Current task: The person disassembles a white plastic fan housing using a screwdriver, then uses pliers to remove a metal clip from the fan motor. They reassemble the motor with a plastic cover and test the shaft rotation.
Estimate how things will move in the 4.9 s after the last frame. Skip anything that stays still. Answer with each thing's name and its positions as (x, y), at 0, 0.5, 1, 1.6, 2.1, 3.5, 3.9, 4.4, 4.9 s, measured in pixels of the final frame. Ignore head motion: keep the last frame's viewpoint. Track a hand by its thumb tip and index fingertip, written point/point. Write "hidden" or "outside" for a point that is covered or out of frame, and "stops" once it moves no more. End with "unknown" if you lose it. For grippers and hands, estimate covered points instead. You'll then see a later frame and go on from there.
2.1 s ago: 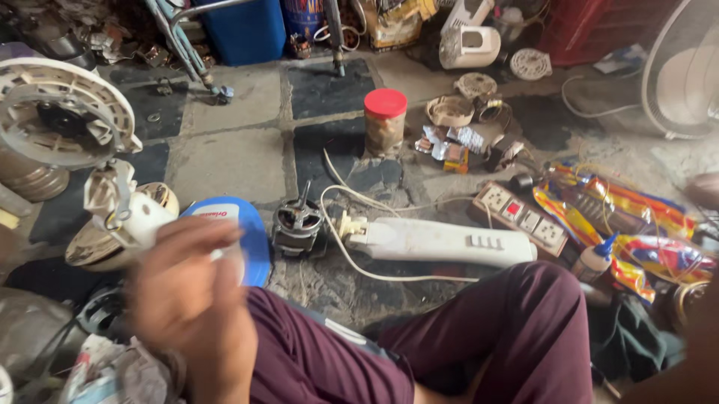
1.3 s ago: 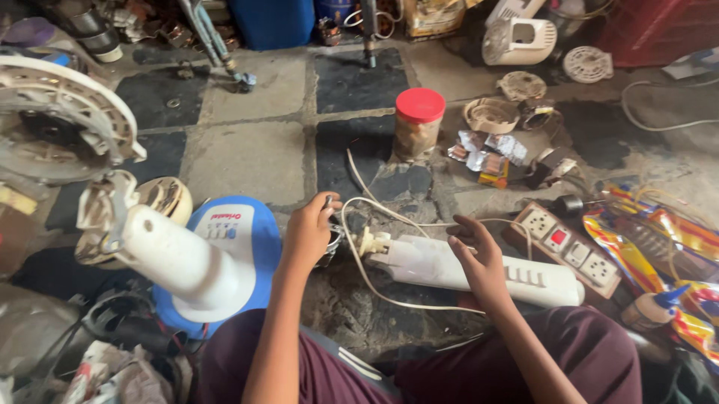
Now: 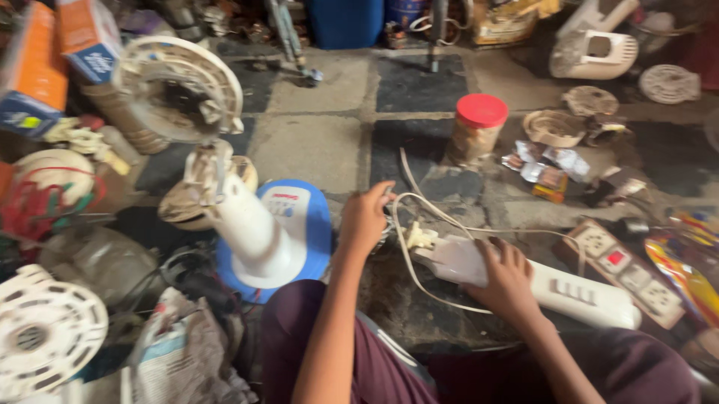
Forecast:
metal fan motor: (383, 230) (397, 228) (402, 247) (402, 251) (400, 248) (394, 236) (398, 236) (400, 232) (412, 235)
long white fan stand with cord: (528, 284) (544, 277) (531, 196) (519, 207) stops
left hand: (386, 198)/(391, 184) (396, 201)/(378, 202) (422, 228)/(416, 203) (431, 226)/(414, 219) (409, 209)/(410, 203) (414, 244)/(388, 196) (414, 252)/(383, 197) (414, 247)/(393, 198) (419, 255)/(396, 204)
right hand: (464, 288)/(478, 236) (496, 287)/(485, 235) (522, 235)/(490, 192) (510, 265)/(530, 231) (412, 295)/(428, 260) (401, 243)/(405, 200) (413, 234)/(425, 181) (403, 312)/(417, 256) (425, 309)/(426, 257)

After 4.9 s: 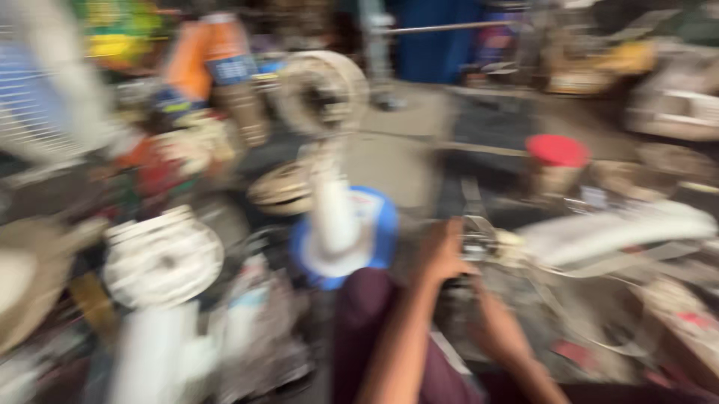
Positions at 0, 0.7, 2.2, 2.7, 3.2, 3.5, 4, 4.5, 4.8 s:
metal fan motor: (473, 247) (463, 243) hidden hidden (459, 232) stops
white plastic fan motor housing: (164, 261) (164, 261) (164, 261) (164, 261) (164, 261) (164, 261) (176, 255) (357, 259) (542, 244)
left hand: (474, 269)/(458, 217) (464, 257)/(452, 221) outside outside outside outside (198, 261)/(169, 220) (354, 281)/(324, 223) (490, 242)/(482, 202)
right hand: (472, 324)/(479, 274) (467, 302)/(472, 268) unknown

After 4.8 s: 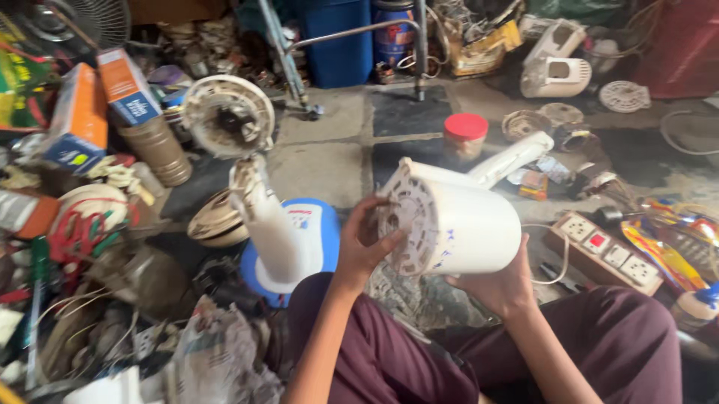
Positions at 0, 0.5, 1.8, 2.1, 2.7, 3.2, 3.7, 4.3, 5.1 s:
metal fan motor: (394, 228) (393, 231) (422, 242) (417, 240) (421, 235) (419, 237) (424, 242) (423, 235) (417, 230)
long white fan stand with cord: (511, 158) (511, 158) (511, 158) (511, 158) (511, 158) (511, 158) (511, 158) (511, 158) (486, 160)
white plastic fan motor housing: (449, 222) (461, 223) (543, 256) (537, 264) (528, 263) (519, 264) stops
left hand: (404, 233)/(391, 197) (384, 184)/(380, 181) (422, 211)/(428, 204) (419, 210)/(418, 205) (413, 194)/(427, 198) (406, 190)/(416, 192) (426, 201)/(435, 207) (415, 196)/(428, 198) (408, 197)/(405, 203)
right hand: (514, 236)/(469, 223) (512, 242)/(484, 234) (594, 308)/(545, 279) (594, 316)/(544, 286) (583, 308)/(538, 282) (576, 308)/(533, 283) stops

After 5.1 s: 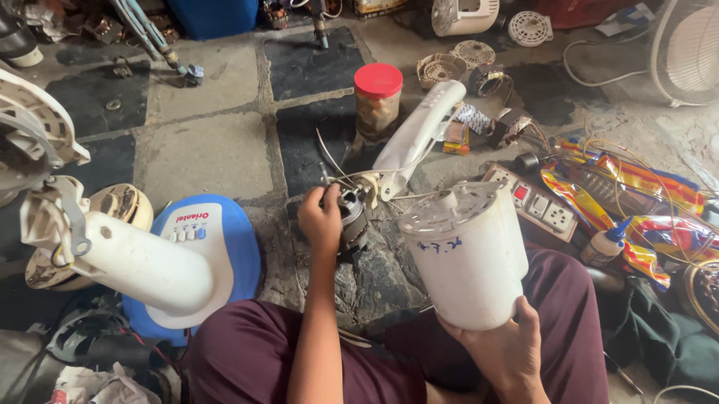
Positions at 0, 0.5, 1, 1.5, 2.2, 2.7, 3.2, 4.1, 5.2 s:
long white fan stand with cord: (418, 135) (427, 123) (431, 133) stops
white plastic fan motor housing: (465, 255) (484, 249) (470, 258) (409, 305) (443, 325) (441, 323) (415, 311) (461, 385) (477, 398)
yellow-handled screwdriver: hidden hidden hidden outside outside (547, 339) (518, 313) (524, 362) (497, 290)
left hand: (334, 186)/(331, 192) (376, 226)/(377, 226) (420, 297)/(390, 222) (420, 355)/(350, 252) (434, 308)/(391, 258) (472, 299)/(455, 242) (455, 273)/(419, 240) (473, 333)/(460, 297) (470, 338)/(429, 289)
right hand: (525, 300)/(476, 270) (543, 299)/(491, 264) (501, 330)/(468, 279) (468, 335)/(462, 290) outside (528, 341)/(532, 320) (503, 319)/(506, 300) (516, 367)/(518, 341) (507, 285)/(489, 287)

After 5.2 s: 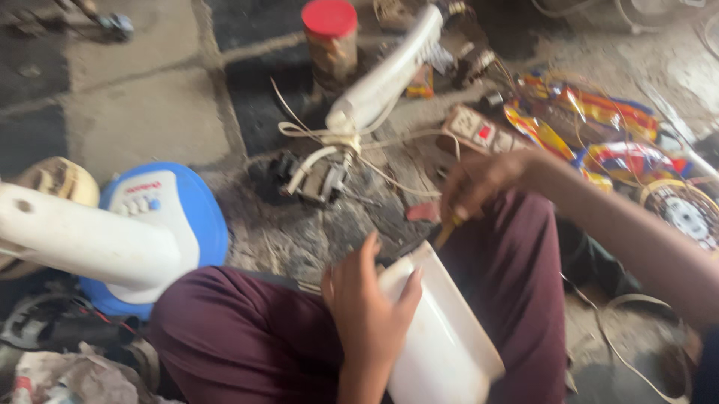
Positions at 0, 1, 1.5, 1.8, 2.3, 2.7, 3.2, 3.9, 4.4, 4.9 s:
white plastic fan motor housing: (433, 331) (416, 352) (404, 349) (394, 353) (386, 354) (387, 351) (407, 367) (412, 362) (409, 328) (431, 309)
yellow-handled screwdriver: (448, 228) (436, 299) (427, 335) (417, 338) (396, 343) (358, 332) (345, 319) (321, 297) (438, 261) (451, 283)
left hand: (425, 278)/(382, 235) (401, 353)/(380, 292) (393, 329)/(365, 279) (386, 321)/(365, 280) (374, 321)/(357, 282) (369, 313)/(353, 280) (365, 324)/(354, 288) (363, 336)/(353, 295) (384, 279)/(369, 259) (428, 283)/(391, 238)
right hand: (462, 224)/(446, 228) (456, 304)/(442, 281) (446, 336)/(434, 307) (434, 343)/(424, 315) (419, 342)/(407, 315) (397, 340)/(376, 304) (398, 307)/(385, 301) (368, 243)/(360, 246) (454, 271)/(451, 261) (467, 293)/(454, 258)

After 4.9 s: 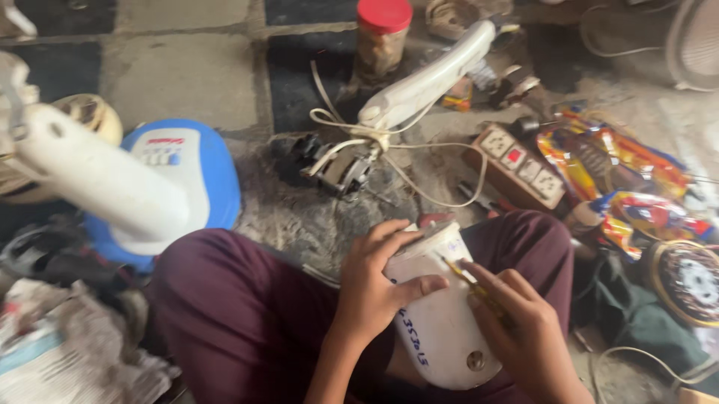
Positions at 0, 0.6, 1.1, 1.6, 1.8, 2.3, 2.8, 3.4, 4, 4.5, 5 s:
white plastic fan motor housing: (443, 307) (431, 296) (430, 301) (440, 307) (437, 307) (427, 307) (443, 344) (441, 364) (439, 369) (453, 373) (448, 368)
yellow-handled screwdriver: (472, 285) (472, 275) (457, 260) (437, 212) (437, 202) (441, 226) (511, 279) (495, 380) (478, 370) (477, 317) (487, 310)
left hand: (446, 282)/(415, 231) (438, 243)/(423, 219) (439, 252)/(423, 230) (440, 260)/(421, 232) (423, 257)/(417, 231) (409, 241)/(413, 234) (453, 273)/(457, 271) (430, 330)/(436, 302) (442, 321)/(436, 285) (443, 322)/(430, 271) (451, 319)/(444, 265)
right hand: (479, 301)/(473, 263) (472, 289)/(470, 260) (452, 274)/(451, 250) (438, 220)/(445, 218) (435, 206)/(430, 217) (455, 234)/(445, 239) (532, 279)/(504, 269) (509, 402)/(487, 361) (480, 387)/(479, 347) (499, 358)/(479, 320) (498, 339)/(478, 305)

